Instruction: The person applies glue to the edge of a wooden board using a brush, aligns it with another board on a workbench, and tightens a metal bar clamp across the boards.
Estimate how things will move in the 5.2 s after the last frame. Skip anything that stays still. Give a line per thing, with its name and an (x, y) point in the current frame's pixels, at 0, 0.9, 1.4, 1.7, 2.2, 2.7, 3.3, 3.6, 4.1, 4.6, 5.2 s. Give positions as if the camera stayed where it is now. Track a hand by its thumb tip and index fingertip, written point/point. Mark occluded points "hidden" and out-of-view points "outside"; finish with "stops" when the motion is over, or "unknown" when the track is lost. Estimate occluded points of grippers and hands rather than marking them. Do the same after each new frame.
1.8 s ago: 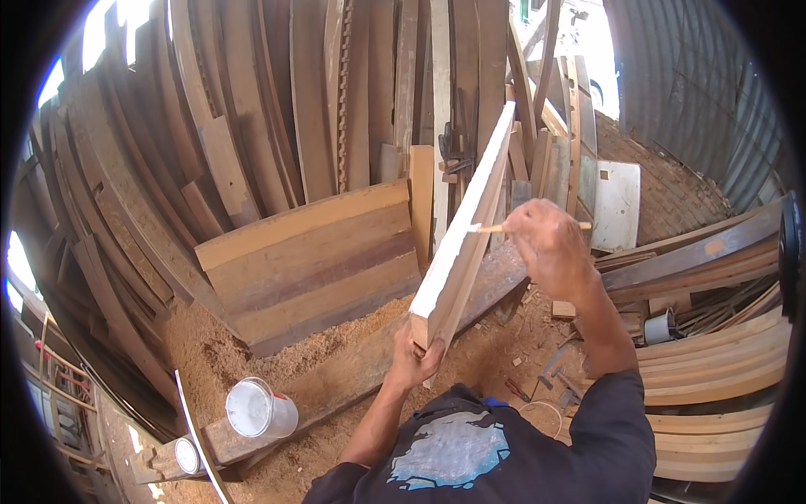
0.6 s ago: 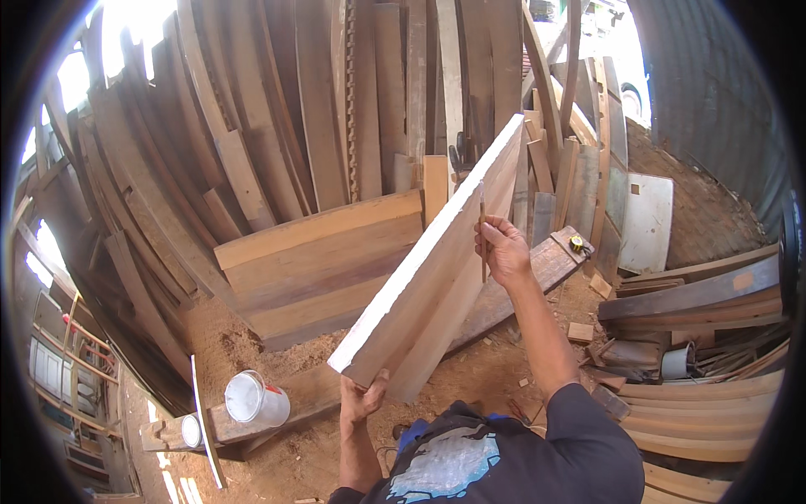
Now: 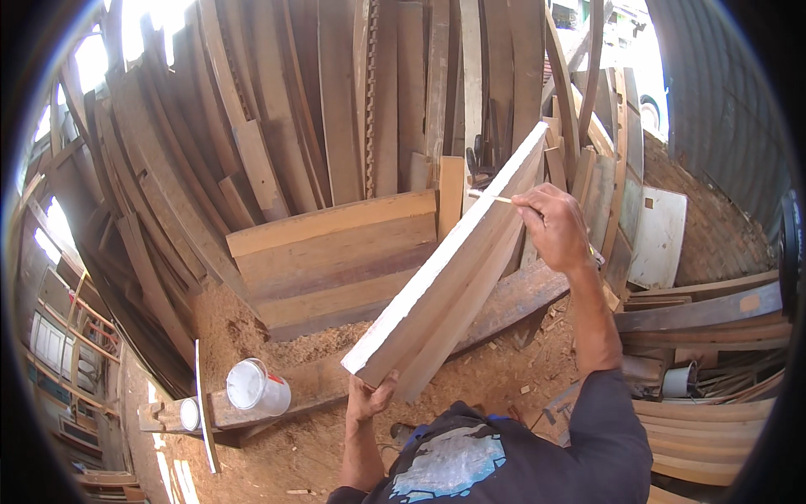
wide pale wooden board: (453, 277) (468, 279) (475, 276) (480, 276) (479, 278) (479, 274) (470, 268) (466, 271) stops
thin wooden-handled glue brush: (506, 200) (543, 208) (550, 158) (569, 133) (565, 162) (538, 208) (460, 330) (432, 335) (401, 374) (435, 321) (436, 340)
left hand: (392, 376)/(389, 359) (406, 384)/(400, 362) (398, 398)/(387, 375) (403, 401)/(397, 381) (395, 401)/(393, 380) (414, 390)/(410, 358) (412, 378)/(411, 364) stops
right hand: (525, 205)/(520, 201) (553, 212)/(550, 211) (565, 163)/(563, 162) (580, 139)/(577, 135) (577, 165)/(569, 161) (556, 215)/(550, 209) (481, 341)/(473, 324) (458, 345)/(447, 335) (428, 380)/(416, 364) (455, 341)/(447, 332) (461, 338)/(459, 331)

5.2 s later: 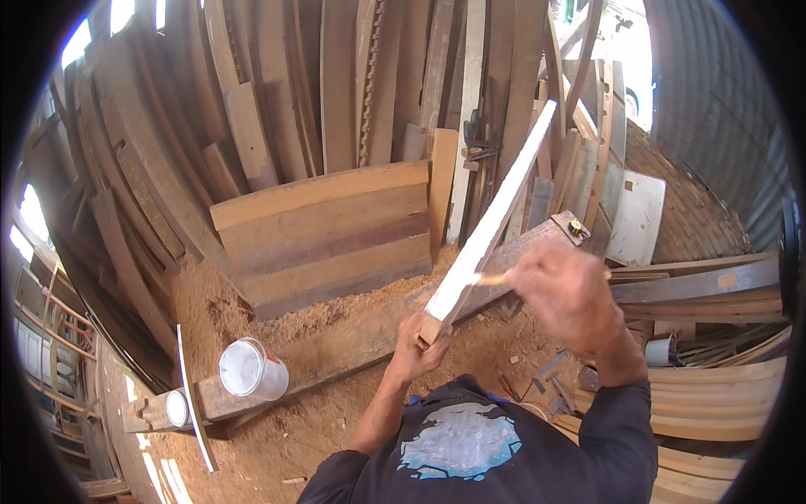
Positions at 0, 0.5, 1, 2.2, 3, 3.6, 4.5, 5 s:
wide pale wooden board: (496, 223) (494, 225) (490, 224) (478, 241) (481, 238) (470, 234) (473, 224) (474, 221)
thin wooden-handled glue brush: (506, 278) (548, 192) (551, 140) (568, 126) (569, 107) (559, 131) (461, 267) (519, 164)
left hand: (445, 331)/(444, 318) (442, 334)/(440, 321) (433, 344)/(430, 329) (414, 368)/(407, 351) (418, 363)/(410, 344) (409, 350)/(402, 333) (427, 323)/(426, 311) (424, 324)/(422, 313)
right hand: (531, 273)/(529, 267) (561, 198)/(556, 194) (563, 142)/(559, 143) (577, 130)/(571, 129) (577, 111)/(574, 110) (570, 137)/(564, 135) (486, 266)/(477, 253) (531, 169)/(526, 165)

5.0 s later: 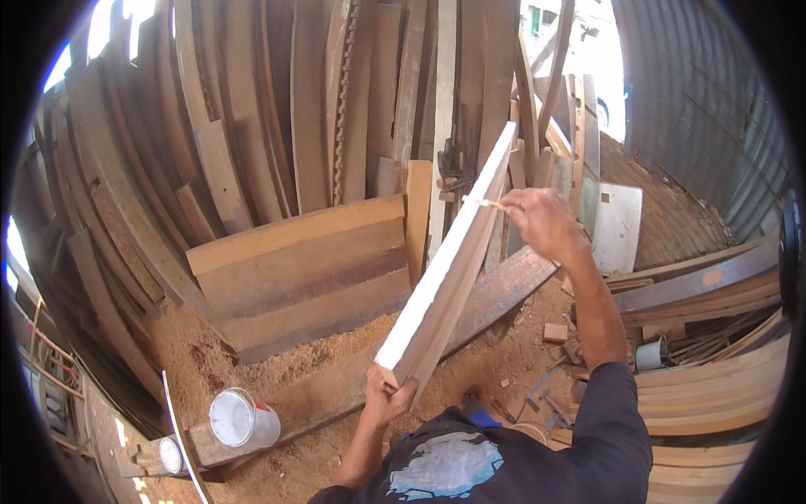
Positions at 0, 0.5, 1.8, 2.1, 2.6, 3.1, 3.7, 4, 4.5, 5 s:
thin wooden-handled glue brush: (499, 205) (532, 130) (505, 302) (523, 214) (494, 257) (502, 257) (479, 361) (540, 149) (519, 134) (521, 141)
left hand: (412, 374)/(408, 363) (401, 401)/(377, 372) (402, 394)/(377, 366) (414, 393)/(403, 371) (427, 383)/(423, 361) (432, 382)/(430, 366) (433, 382)/(427, 372) (422, 397)/(408, 376) (417, 416)/(384, 388) (414, 421)/(375, 392)
right hand: (512, 210)/(506, 205) (537, 131)/(534, 131) (507, 305)/(504, 310) (526, 233)/(524, 227) (510, 265)/(504, 257) (522, 257)/(513, 248) (505, 339)/(487, 332) (549, 159)/(544, 155) (531, 137)/(529, 134) (535, 141)/(530, 138)

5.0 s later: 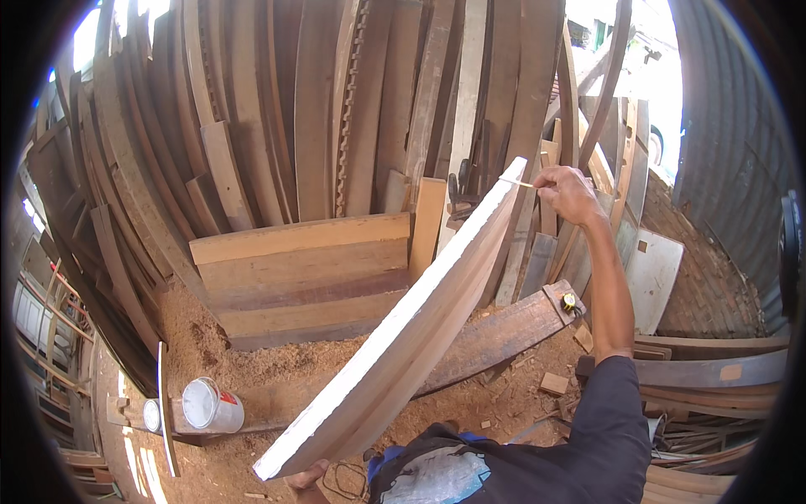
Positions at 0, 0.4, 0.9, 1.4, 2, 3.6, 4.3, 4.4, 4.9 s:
wide pale wooden board: (413, 338) (414, 337) (411, 333) (395, 340) (397, 343) (350, 377) (371, 402) (374, 405) (381, 408)
thin wooden-handled glue brush: (529, 185) (540, 168) (525, 189) (461, 274) (511, 318) (487, 429) (507, 424) stops
left hand: (324, 468)/(298, 431) (322, 466)/(296, 428) (324, 464)/(297, 426) (324, 455)/(307, 421) (325, 443)/(325, 419) (333, 486)/(324, 466) (332, 499)/(335, 482) (335, 500)/(338, 485) outside/(349, 490)
right hand: (547, 189)/(542, 182) (554, 174)/(551, 168) (540, 195)/(537, 191) (473, 286)/(470, 280) (473, 342)/(473, 339) (480, 432)/(475, 439) (500, 428)/(502, 437) (501, 427)/(502, 436) (507, 427)/(510, 434)

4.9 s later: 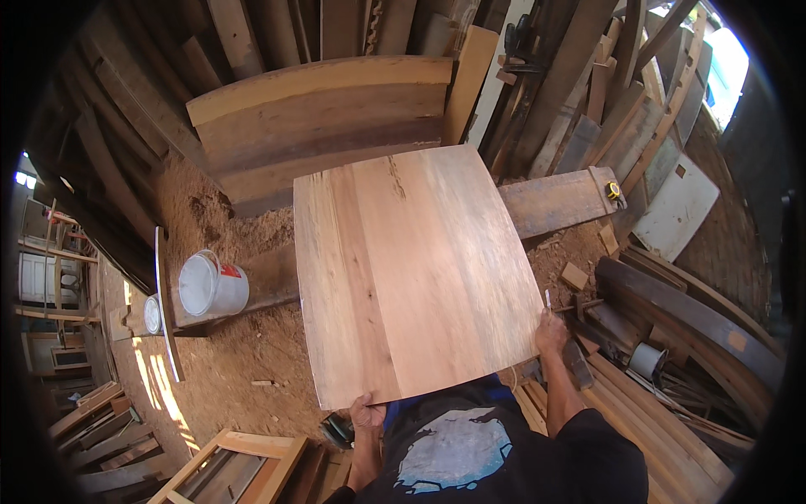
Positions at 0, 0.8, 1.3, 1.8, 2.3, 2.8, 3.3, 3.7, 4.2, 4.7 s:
wide pale wooden board: (413, 271) (458, 250) (464, 245) (444, 238) stops
thin wooden-handled glue brush: (548, 305) (588, 279) (583, 284) (538, 262) (364, 280) (223, 281) (157, 250) (153, 251) (141, 269) (177, 258)
round white bucket lid: (152, 314) (152, 314) (152, 314) (152, 314) (152, 314) (152, 314) (152, 314) (167, 309) (158, 319) (176, 285)
left hand: (368, 396)/(368, 375) (424, 368)/(424, 355) (441, 366)/(443, 363) (446, 374)/(452, 381) (339, 381)/(345, 380) (228, 380)/(232, 378) (159, 355)/(160, 359) (168, 328)/(175, 334) (161, 334)/(163, 335) (173, 297)/(176, 296)
right hand: (547, 310)/(545, 320) (587, 287)/(586, 294) (582, 288)/(582, 290) (536, 263)/(540, 258) (386, 289)/(378, 268) (249, 285)/(251, 280) (174, 255)/(178, 245) (172, 262)/(177, 250) (157, 276)/(161, 264) (193, 267)/(203, 267)

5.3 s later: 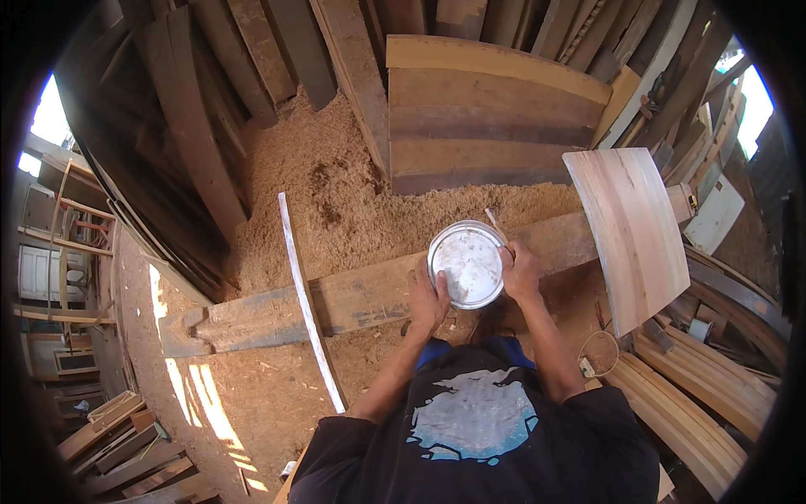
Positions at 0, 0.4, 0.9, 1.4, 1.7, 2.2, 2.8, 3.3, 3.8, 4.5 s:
thin wooden-handled glue brush: (500, 232) (501, 232) (504, 232) (601, 187) (530, 225) (477, 280) (477, 280) (486, 311) (493, 367) (503, 388)
white plastic glue bucket: (467, 271) (467, 271) (467, 271) (467, 271) (467, 271) (467, 271) (465, 270) (478, 289) (483, 361) (513, 370)
round white bucket lid: (467, 265) (470, 263) (469, 265) (488, 267) (470, 264) (465, 265) (463, 266) (477, 285) (493, 355) (518, 368)
left hand: (440, 274)/(423, 260) (443, 269)/(428, 249) (443, 265)/(429, 245) (485, 236)/(465, 196) (494, 255)/(483, 221) (452, 277)/(421, 259) (469, 276)/(417, 264) (449, 303)/(440, 299) (468, 345)/(453, 335) (491, 350)/(482, 341)
right hand: (502, 252)/(507, 251) (507, 252)/(511, 254) (505, 249)/(512, 251) (577, 194)/(573, 195) (537, 251)/(536, 236) (516, 235)/(524, 227) (473, 253)/(475, 260) (481, 278)/(479, 289) (509, 346)/(503, 351) (535, 374)/(531, 385)

